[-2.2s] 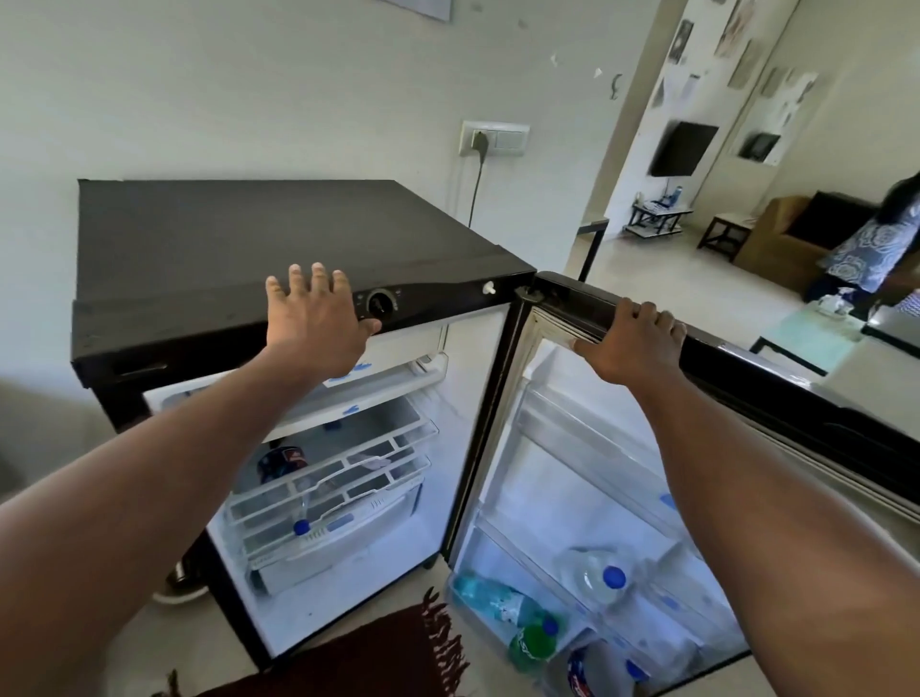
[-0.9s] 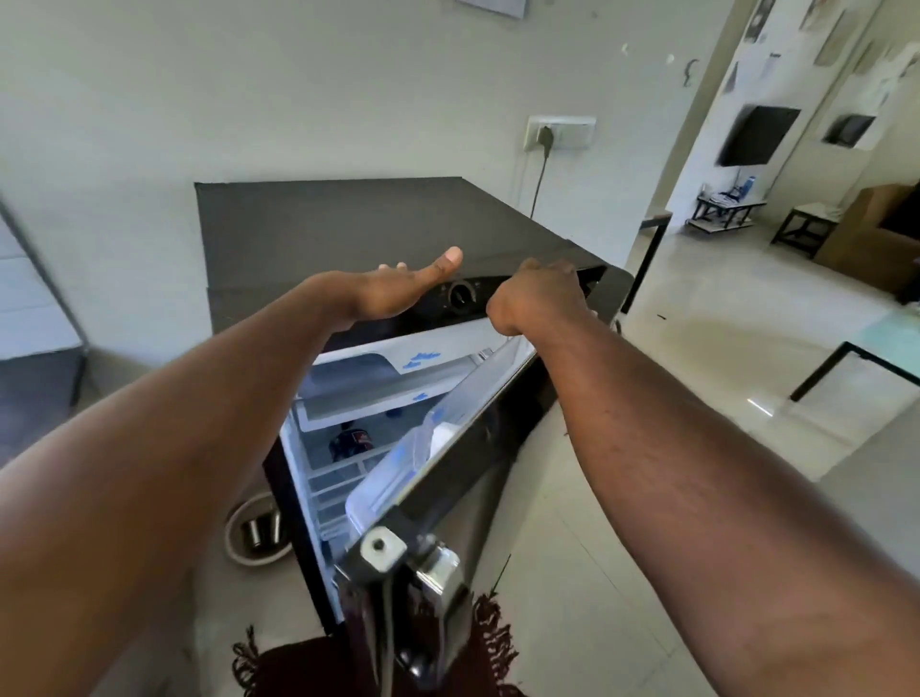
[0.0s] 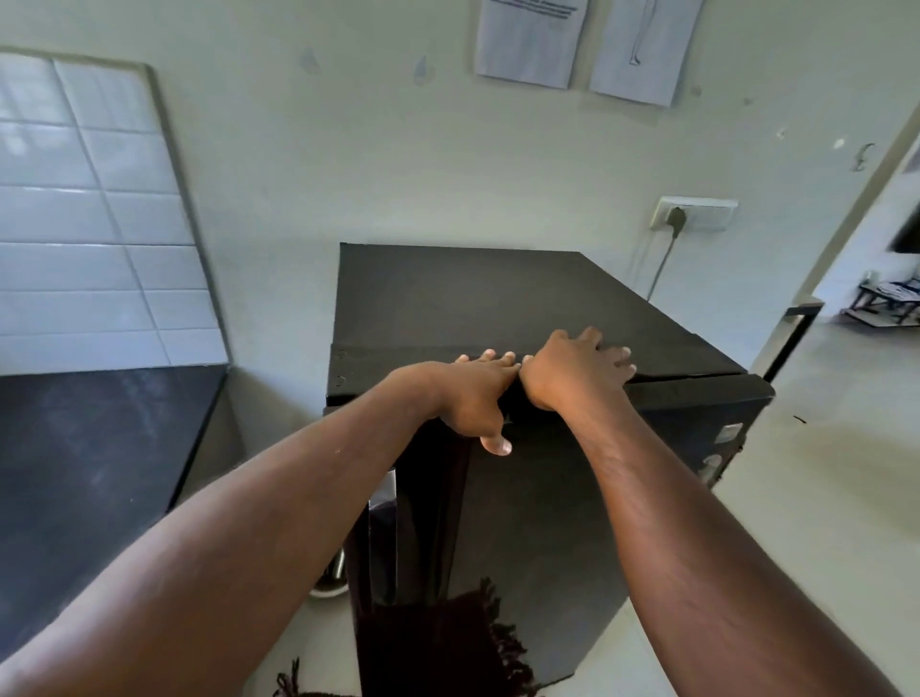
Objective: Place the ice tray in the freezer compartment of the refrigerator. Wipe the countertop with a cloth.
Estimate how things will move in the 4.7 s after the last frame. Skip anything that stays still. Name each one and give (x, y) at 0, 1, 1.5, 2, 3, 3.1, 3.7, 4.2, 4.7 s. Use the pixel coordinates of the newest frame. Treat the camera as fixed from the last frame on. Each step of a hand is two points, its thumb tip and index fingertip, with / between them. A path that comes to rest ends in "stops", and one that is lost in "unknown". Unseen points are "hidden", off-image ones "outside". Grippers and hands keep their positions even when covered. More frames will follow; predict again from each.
left hand: (505, 443)/(521, 354) outside outside unknown
right hand: (533, 361)/(569, 341) outside outside outside outside outside outside outside outside

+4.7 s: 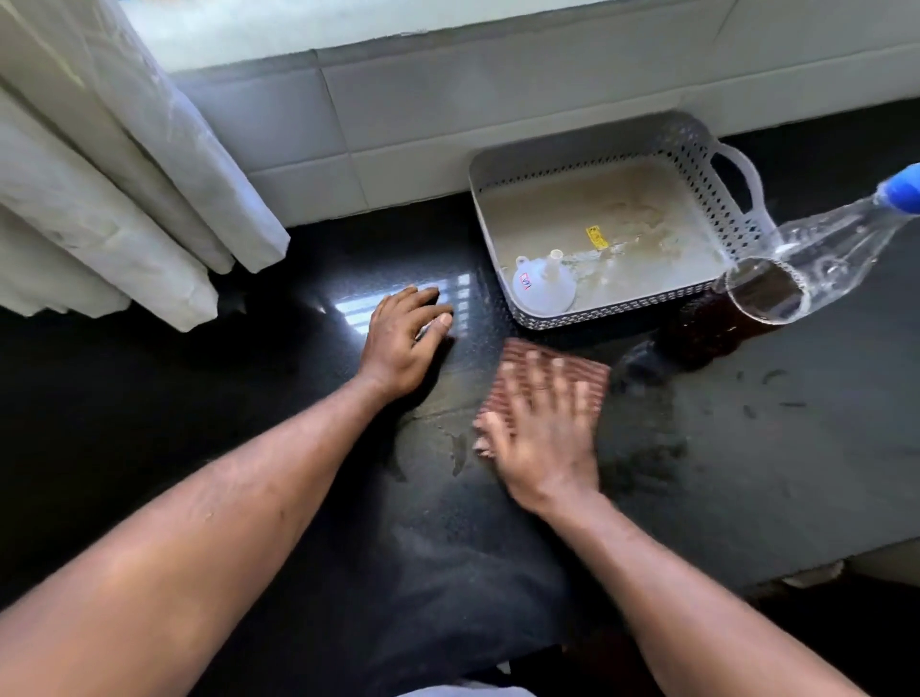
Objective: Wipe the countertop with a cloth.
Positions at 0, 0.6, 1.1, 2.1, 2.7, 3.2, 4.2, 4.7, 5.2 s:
red checkered cloth: (543, 397) (441, 460) (670, 480) (868, 407) (785, 348) (705, 362) (759, 355) (701, 388) (694, 233)
blue-capped cola bottle: (776, 287) (776, 287) (776, 287) (781, 265) (506, 306) (457, 279) (457, 269) stops
grey perforated plastic basket: (615, 223) (615, 223) (615, 223) (615, 223) (615, 223) (615, 223) (615, 223) (611, 224) (750, 70)
left hand: (443, 322)/(446, 313) (436, 318)/(443, 311) (481, 347)/(469, 338) (829, 311)/(753, 242) (560, 301)/(484, 270) (503, 284)/(430, 236) (489, 389)/(460, 388) (581, 332)/(584, 321) (690, 209)/(698, 202)
right hand: (486, 414)/(507, 365) (422, 521)/(412, 465) (612, 510)/(619, 454) (764, 421)/(758, 380) (692, 355)/(701, 317) (621, 372)/(632, 330) (686, 357)/(703, 331) (626, 429)/(616, 387) (629, 258)/(626, 250)

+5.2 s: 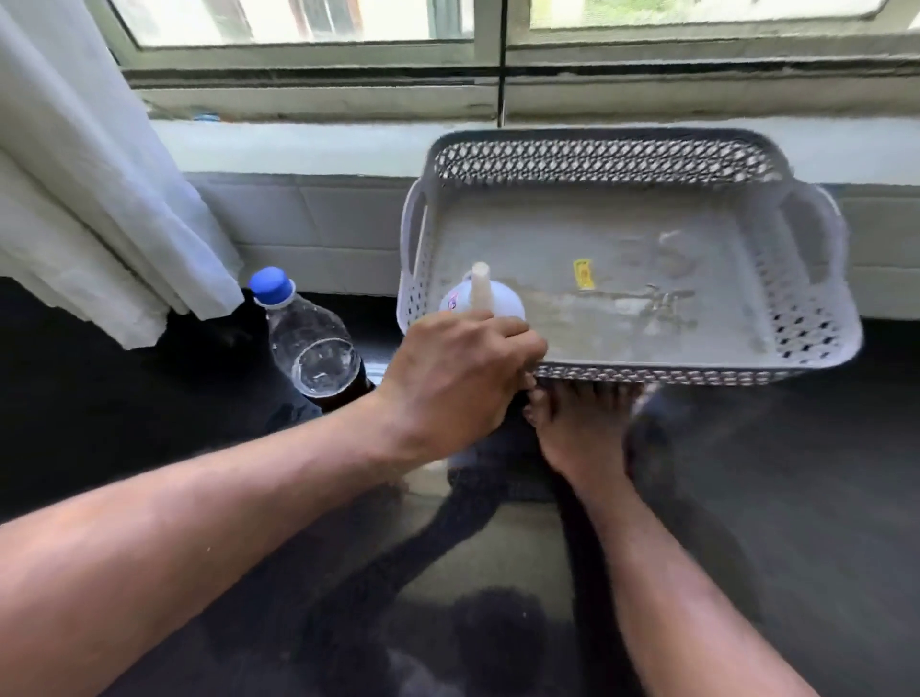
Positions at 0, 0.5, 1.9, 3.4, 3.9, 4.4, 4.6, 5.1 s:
red checkered cloth: (586, 395) hidden (602, 374) (459, 595) (482, 396) (464, 312) (476, 320) (362, 303)
grey perforated plastic basket: (611, 262) (622, 231) (626, 216) (525, 366) (526, 358) stops
left hand: (518, 371)/(511, 366) (536, 332)/(519, 322) (530, 325)/(506, 308) (476, 450)/(465, 417) (465, 358)/(474, 369) (430, 316)/(428, 292) (431, 307)/(438, 310) (386, 315)/(352, 282)
right hand: (541, 400)/(552, 391) (582, 359)/(606, 357) (553, 379)/(570, 352) (457, 603)/(445, 578) (529, 327)/(487, 363) (504, 324)/(500, 308) (502, 328)/(497, 315) (400, 349)/(397, 294)

